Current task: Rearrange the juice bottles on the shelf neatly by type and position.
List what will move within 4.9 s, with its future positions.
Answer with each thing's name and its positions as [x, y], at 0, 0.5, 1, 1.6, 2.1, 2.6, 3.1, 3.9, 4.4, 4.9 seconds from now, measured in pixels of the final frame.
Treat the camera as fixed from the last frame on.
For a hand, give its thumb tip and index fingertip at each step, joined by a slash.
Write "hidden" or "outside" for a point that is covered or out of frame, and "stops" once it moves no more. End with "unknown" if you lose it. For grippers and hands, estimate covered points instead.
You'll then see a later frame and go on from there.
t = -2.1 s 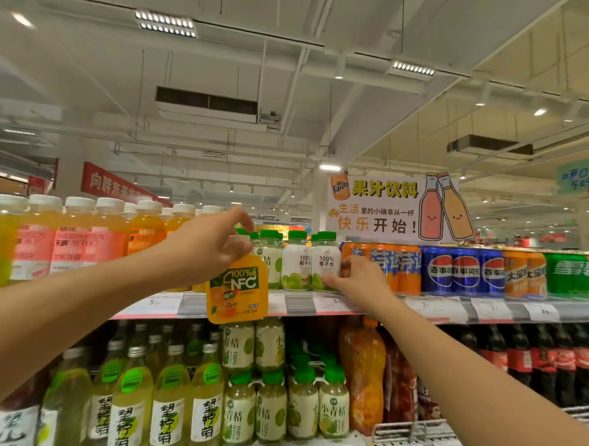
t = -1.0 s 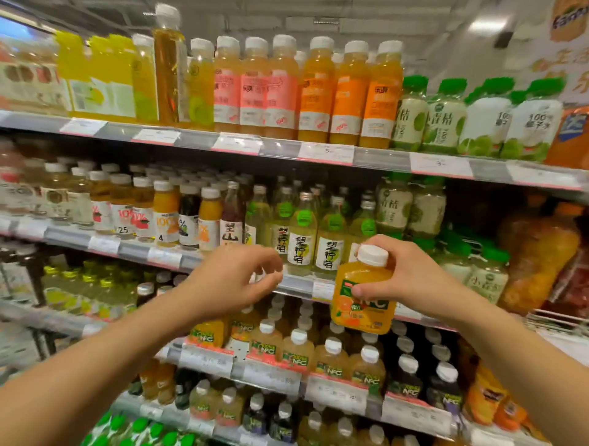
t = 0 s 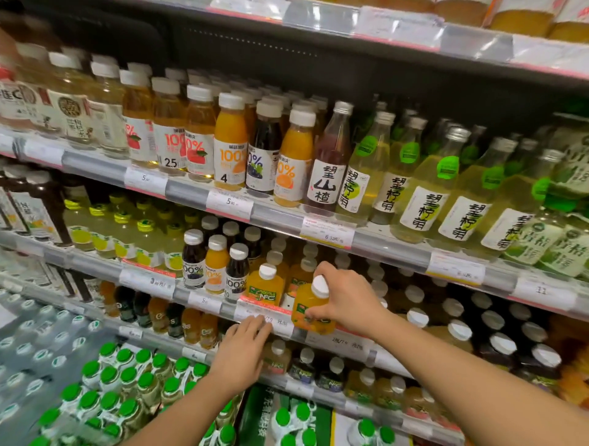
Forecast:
orange NFC juice bottle: [315, 306] [295, 294] [297, 289] [303, 279] [298, 292] [299, 296] [304, 298] [301, 299] [303, 301] [297, 298]
left hand: [257, 374]/[266, 336] [260, 360]/[267, 319] [265, 363]/[267, 319] [266, 363]/[268, 318] [268, 364]/[268, 319] [273, 337]/[276, 325] [308, 284]/[298, 276] [307, 286]/[301, 272] [310, 306]/[305, 278] [351, 380]/[356, 362]
right hand: [303, 312]/[317, 276] [283, 296]/[301, 271] [287, 289]/[306, 280] [298, 279]/[319, 287] [293, 296]/[301, 276] [327, 288]/[338, 286] [336, 301]/[345, 291] [337, 302]/[342, 288] [364, 349]/[363, 322] [431, 430]/[425, 411]

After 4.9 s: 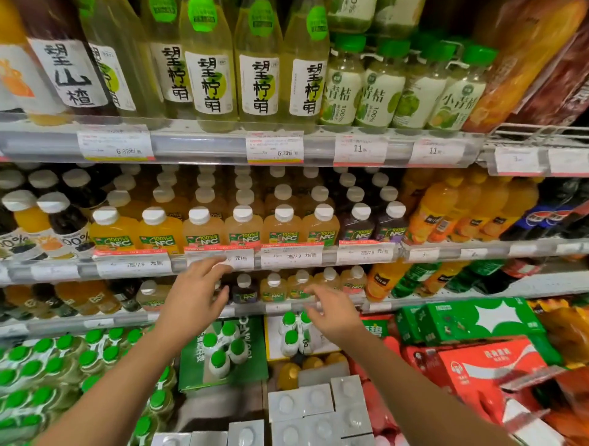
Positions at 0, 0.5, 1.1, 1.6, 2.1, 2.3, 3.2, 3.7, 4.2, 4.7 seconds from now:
peach NFC juice bottle: [328, 280] [328, 280] [327, 283] [326, 287] [297, 308] [281, 310] [240, 295] [246, 290] stops
purple grape NFC juice bottle: [245, 289] [245, 289] [245, 289] [245, 289] [250, 291] [247, 294] [210, 309] [231, 306] [302, 297] [326, 282]
left hand: [225, 290]/[228, 273] [240, 355]/[245, 343] [251, 377]/[255, 372] [213, 330]/[217, 312] [245, 287]/[238, 287] [244, 294]/[238, 285] [207, 309]/[202, 294] [233, 303]/[229, 289] [237, 285]/[229, 283] [214, 299]/[202, 298]
right hand: [307, 304]/[305, 290] [329, 313]/[325, 298] [331, 286]/[326, 281] [335, 294]/[330, 281] [300, 314]/[300, 294] [284, 306]/[284, 291] [242, 287]/[245, 282] [242, 310]/[237, 288] [300, 306]/[311, 289] [325, 290]/[330, 268]

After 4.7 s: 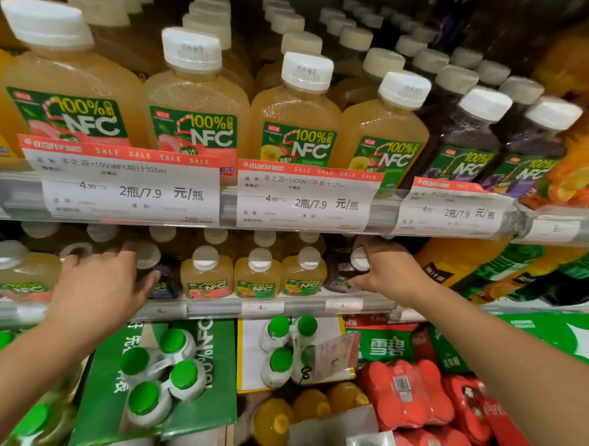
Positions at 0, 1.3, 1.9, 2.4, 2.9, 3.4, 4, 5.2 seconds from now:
peach NFC juice bottle: hidden [390, 291] [291, 307] [155, 294] [128, 276] [129, 278] [166, 275] [166, 275]
purple grape NFC juice bottle: [158, 274] [155, 276] [137, 277] [30, 366] [4, 398] [58, 375] [220, 339] [417, 310]
left hand: [145, 286]/[119, 281] [156, 262]/[136, 257] [128, 278]/[107, 263] [43, 347]/[17, 334] [23, 374]/outside [73, 364]/[42, 353] [229, 338]/[205, 326] [350, 277]/[349, 241]
right hand: [347, 283]/[355, 247] [397, 302]/[399, 273] [297, 319]/[295, 286] [153, 291]/[163, 263] [123, 268]/[149, 260] [143, 281]/[152, 258] [211, 374]/[213, 317] [416, 326]/[426, 289]

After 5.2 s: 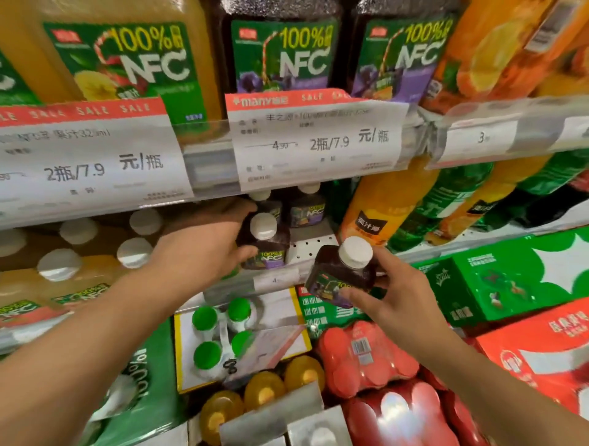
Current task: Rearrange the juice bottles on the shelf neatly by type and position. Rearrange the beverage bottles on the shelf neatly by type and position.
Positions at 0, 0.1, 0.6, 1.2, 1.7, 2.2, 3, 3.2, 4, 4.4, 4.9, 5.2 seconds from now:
purple grape NFC juice bottle: [341, 272] [340, 261] [317, 232] stops
left hand: [256, 249]/[251, 206] [271, 247]/[266, 213] [273, 240]/[264, 216] [273, 240]/[264, 211] [275, 260]/[276, 217] [179, 381]/[196, 307] unknown
right hand: [339, 292]/[351, 246] [338, 283]/[349, 237] [325, 251]/[322, 220] [307, 222]/[315, 222] [317, 251]/[325, 218] [279, 391]/[282, 305] unknown

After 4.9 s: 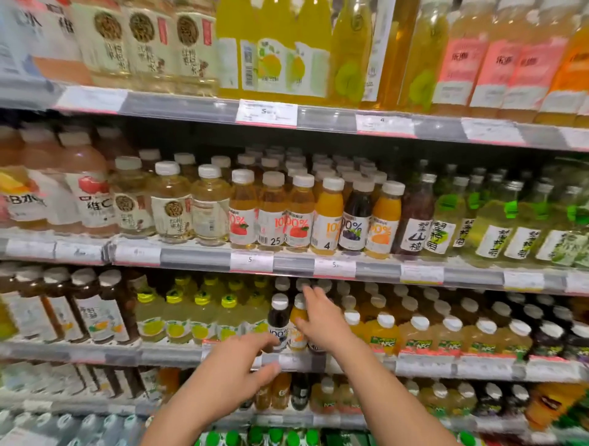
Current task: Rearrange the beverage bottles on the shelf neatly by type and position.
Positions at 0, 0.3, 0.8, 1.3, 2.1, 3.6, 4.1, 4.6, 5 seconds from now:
slim orange juice bottle with white label: [298, 323] [296, 324] [297, 329] [311, 326] [413, 334] [410, 357] [410, 354] [399, 348] [397, 350]
slim dark berry juice bottle with white label: [355, 216] [355, 216] [355, 216] [355, 216] [358, 223] [305, 328] stops
left hand: [282, 359]/[284, 331] [281, 367]/[283, 337] [294, 359]/[291, 331] [341, 240]/[342, 220] [374, 202]/[368, 185] [305, 319]/[316, 300] [307, 310]/[312, 293] [278, 307]/[288, 292] [284, 308]/[286, 291]
right hand: [295, 317]/[303, 282] [299, 327]/[297, 298] [305, 319]/[302, 301] [325, 313]/[323, 297] [427, 311]/[432, 290] [420, 337]/[420, 314] [419, 335]/[418, 313] [408, 330]/[407, 308] [405, 329]/[404, 306]

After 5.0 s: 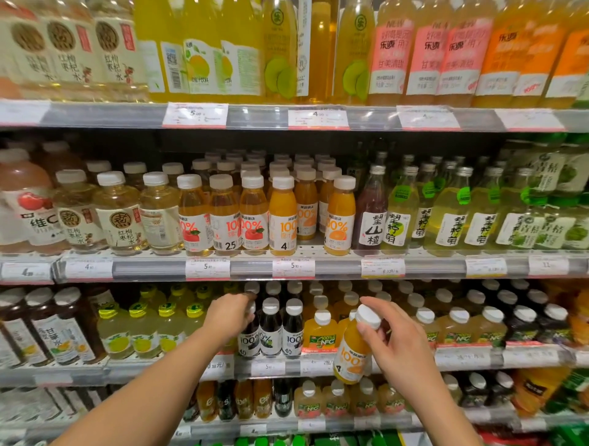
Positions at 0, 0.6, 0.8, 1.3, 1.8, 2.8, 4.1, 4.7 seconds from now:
slim orange juice bottle with white label: [355, 346] [342, 263] [325, 215] [312, 216] stops
left hand: [252, 312]/[255, 294] [270, 299]/[270, 266] [268, 310]/[267, 266] [271, 312]/[268, 267] [269, 312]/[271, 266] [261, 186]/[260, 130] [169, 172]/[171, 128] [170, 173]/[175, 131]
right hand: [362, 324]/[360, 300] [350, 232]/[351, 211] [337, 182]/[339, 162] [313, 188]/[319, 189] [312, 201]/[317, 186] [345, 195]/[334, 179] [287, 7]/outside [294, 9]/[338, 5]

